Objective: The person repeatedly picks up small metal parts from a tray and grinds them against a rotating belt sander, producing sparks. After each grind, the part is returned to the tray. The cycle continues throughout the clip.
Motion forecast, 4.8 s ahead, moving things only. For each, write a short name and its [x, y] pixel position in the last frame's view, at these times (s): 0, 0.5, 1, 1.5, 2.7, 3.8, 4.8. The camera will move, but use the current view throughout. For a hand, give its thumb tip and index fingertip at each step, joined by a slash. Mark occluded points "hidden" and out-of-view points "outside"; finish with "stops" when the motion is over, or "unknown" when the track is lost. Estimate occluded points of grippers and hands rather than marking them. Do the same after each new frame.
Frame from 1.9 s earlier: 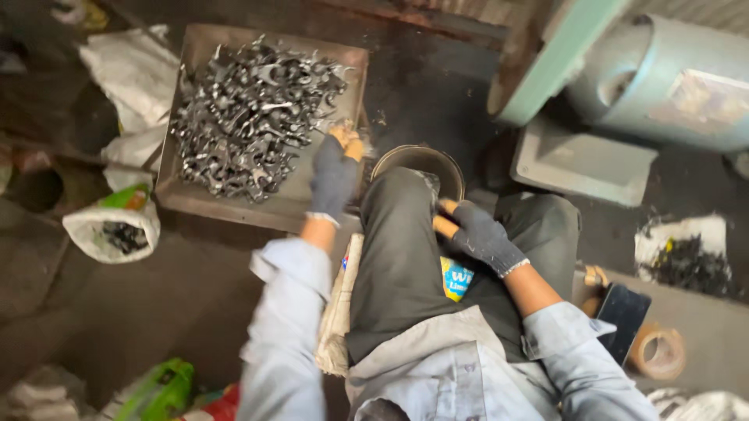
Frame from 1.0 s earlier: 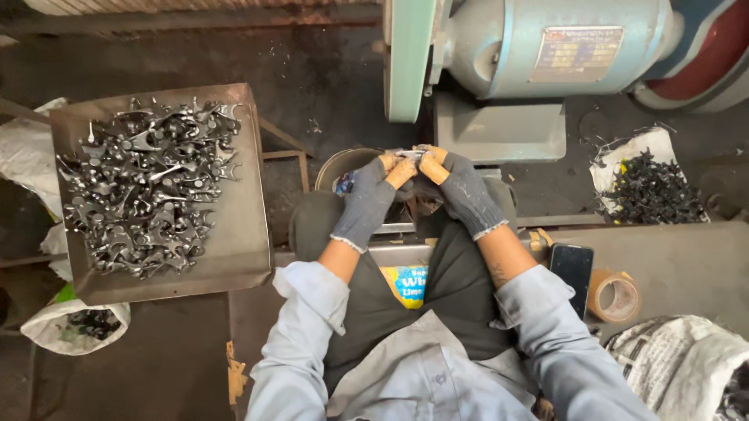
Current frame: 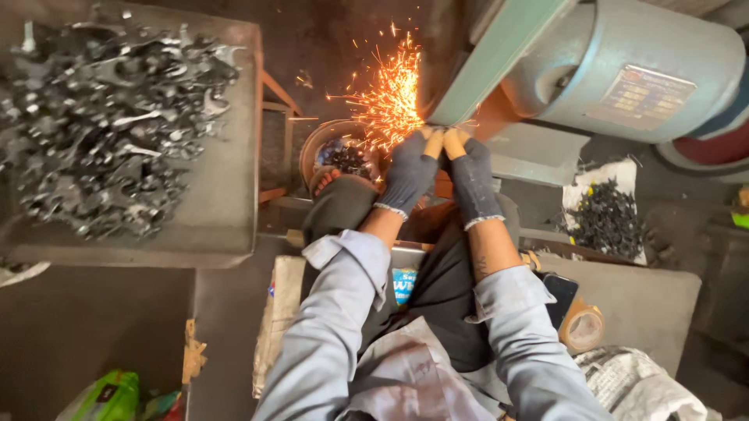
small forked metal part: hidden hidden hidden [408, 205] [430, 130] hidden hidden
left hand: [437, 135]/[434, 135] [217, 138]/[215, 130] [200, 136]/[196, 134] [406, 222]/[401, 191] [425, 141]/[419, 143] [221, 105]/[200, 82] [423, 228]/[415, 201]
right hand: [451, 134]/[440, 138] [396, 208]/[404, 183] [378, 251]/[385, 221] [421, 198]/[404, 188] [441, 133]/[429, 143] [367, 239]/[373, 204] [438, 195]/[421, 194]

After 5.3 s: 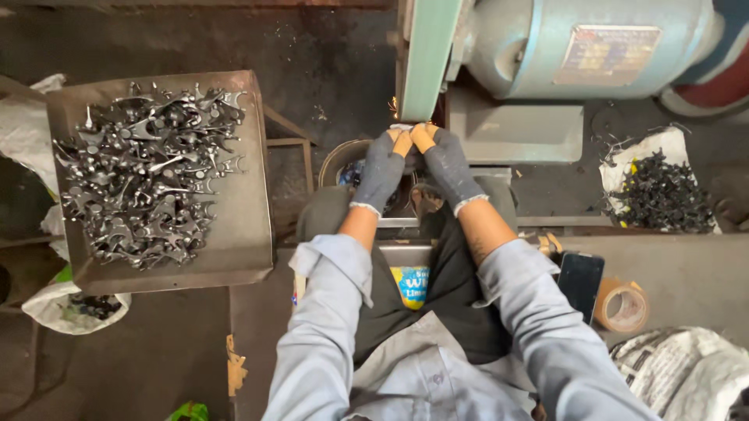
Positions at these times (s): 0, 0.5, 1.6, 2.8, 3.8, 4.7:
small forked metal part: [405, 126] [427, 130] hidden hidden hidden hidden
small forked metal part: hidden hidden [358, 168] [421, 130] hidden hidden
small forked metal part: hidden hidden hidden hidden [302, 152] [407, 126]
left hand: [408, 138]/[412, 137] [426, 144]/[420, 144] [356, 177]/[345, 154] [419, 140]/[416, 141] [293, 164]/[291, 156] [406, 135]/[410, 132]
right hand: [418, 127]/[408, 136] [436, 132]/[427, 138] [391, 199]/[394, 173] [428, 131]/[418, 139] [385, 229]/[386, 200] [415, 127]/[406, 140]

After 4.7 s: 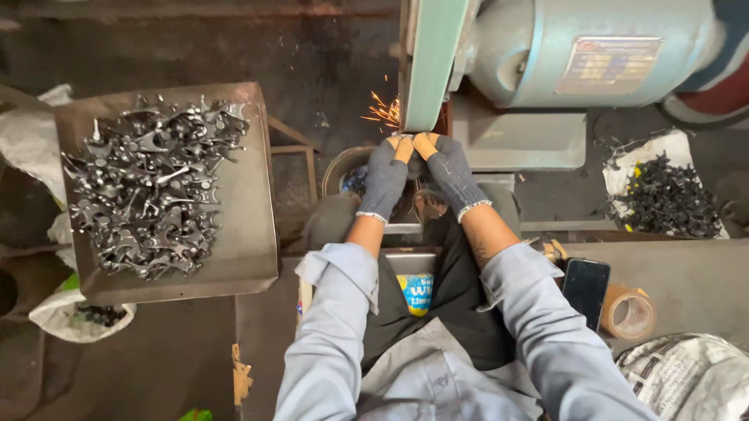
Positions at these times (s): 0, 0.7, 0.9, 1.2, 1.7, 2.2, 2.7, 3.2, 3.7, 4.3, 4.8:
small forked metal part: [411, 134] [427, 138] hidden hidden hidden hidden hidden hidden hidden hidden hidden
small forked metal part: hidden hidden hidden [231, 119] [380, 188] [424, 164] [420, 138] [408, 158] hidden hidden hidden
small forked metal part: hidden hidden hidden hidden [243, 194] [243, 194] [243, 194] [243, 194] [228, 176] [427, 226] [419, 141]
left hand: [410, 144]/[414, 141] [420, 148]/[413, 144] [284, 151]/[279, 145] [235, 141]/[231, 129] [361, 204]/[357, 189] [421, 174]/[428, 175] [417, 145]/[415, 147] [372, 162]/[363, 154] [256, 182]/[249, 179] [433, 248]/[422, 214] [416, 152]/[424, 155]
right hand: [419, 136]/[410, 149] [434, 150]/[434, 143] [414, 201]/[417, 180] [383, 248]/[390, 224] [394, 210]/[396, 180] [434, 171]/[425, 164] [426, 140]/[421, 154] [430, 168]/[438, 150] [379, 252]/[380, 225] [436, 203]/[422, 198] [430, 147]/[421, 158]

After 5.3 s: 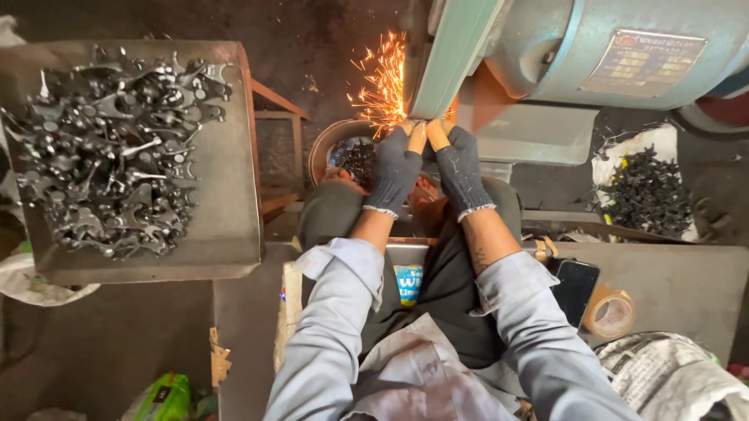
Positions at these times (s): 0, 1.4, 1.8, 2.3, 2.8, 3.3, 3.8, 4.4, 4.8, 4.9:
small forked metal part: hidden [229, 175] [419, 195] [423, 146] [419, 121] [416, 142] hidden hidden hidden hidden
small forked metal part: hidden hidden hidden [209, 68] [209, 68] [209, 68] [201, 22] [410, 182] [408, 116] [409, 117]
left hand: [422, 130]/[420, 129] [254, 173]/[232, 158] [412, 204]/[397, 177] [420, 159]/[428, 157] [413, 133]/[412, 128] [394, 144]/[381, 133] [219, 38]/[209, 36] [408, 193]/[414, 193] [403, 128]/[402, 121] [403, 132]/[401, 122]
right hand: [433, 124]/[421, 132] [368, 254]/[369, 218] [414, 218]/[424, 185] [434, 157]/[424, 157] [428, 125]/[419, 137] [430, 152]/[439, 134] [372, 237]/[378, 208] [421, 195]/[413, 183] [416, 119]/[409, 131] [418, 122]/[409, 134]

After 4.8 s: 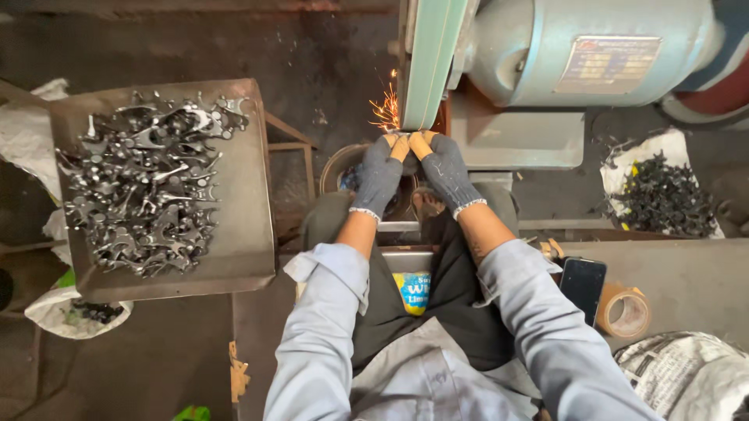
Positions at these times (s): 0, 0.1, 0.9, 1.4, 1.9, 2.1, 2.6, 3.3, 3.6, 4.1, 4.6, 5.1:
small forked metal part: hidden hidden hidden [245, 116] [416, 202] [418, 207] [405, 133] [416, 143] hidden hidden hidden hidden
small forked metal part: hidden hidden hidden hidden hidden hidden hidden hidden hidden [281, 151] [421, 220] [413, 135]
left hand: [403, 145]/[403, 139] [403, 149]/[402, 140] [342, 146]/[334, 139] [268, 128]/[260, 131] [409, 219]/[392, 190] [420, 218]/[428, 218] [402, 147]/[404, 139] [407, 151]/[396, 147] [249, 136]/[248, 135] [298, 170]/[285, 152] [424, 245]/[415, 215] [414, 150]/[420, 148]
right hand: [413, 134]/[408, 146] [416, 137]/[409, 149] [417, 184]/[424, 165] [372, 235]/[378, 202] [425, 218]/[427, 192] [430, 217]/[425, 194] [414, 134]/[405, 146] [433, 152]/[439, 137] [396, 224]/[401, 202] [376, 232]/[382, 192] [433, 205]/[418, 204] [422, 144]/[410, 152]

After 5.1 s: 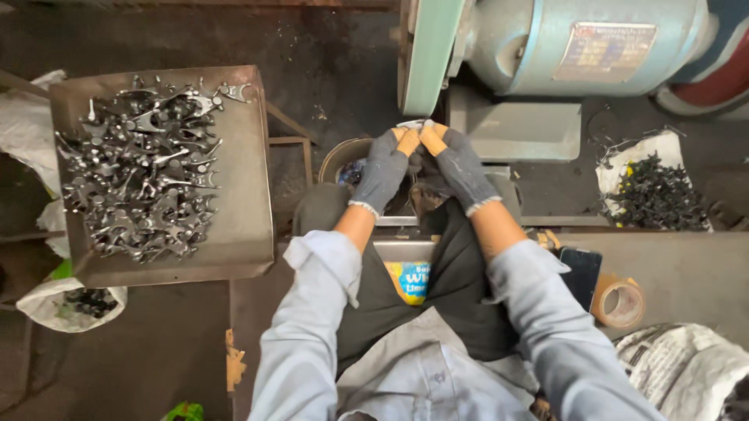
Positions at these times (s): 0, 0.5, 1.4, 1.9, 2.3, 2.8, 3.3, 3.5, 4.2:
small forked metal part: [234, 92] [234, 92] [243, 74] [397, 173] [408, 123] [426, 124] hidden hidden hidden
small forked metal part: hidden hidden hidden hidden hidden hidden hidden [230, 87] [416, 178]
left hand: [415, 139]/[421, 138] [415, 145]/[411, 139] [250, 86]/[248, 84] [398, 178]/[394, 174] [409, 132]/[415, 131] [426, 131]/[429, 129] [230, 100]/[231, 102] [253, 102]/[247, 96] [424, 187]/[429, 188]
right hand: [423, 132]/[411, 140] [426, 129]/[417, 137] [379, 226]/[382, 202] [408, 182]/[400, 183] [418, 125]/[408, 137] [436, 128]/[427, 139] [390, 212]/[395, 186] [377, 229]/[377, 203] [436, 181]/[425, 167]

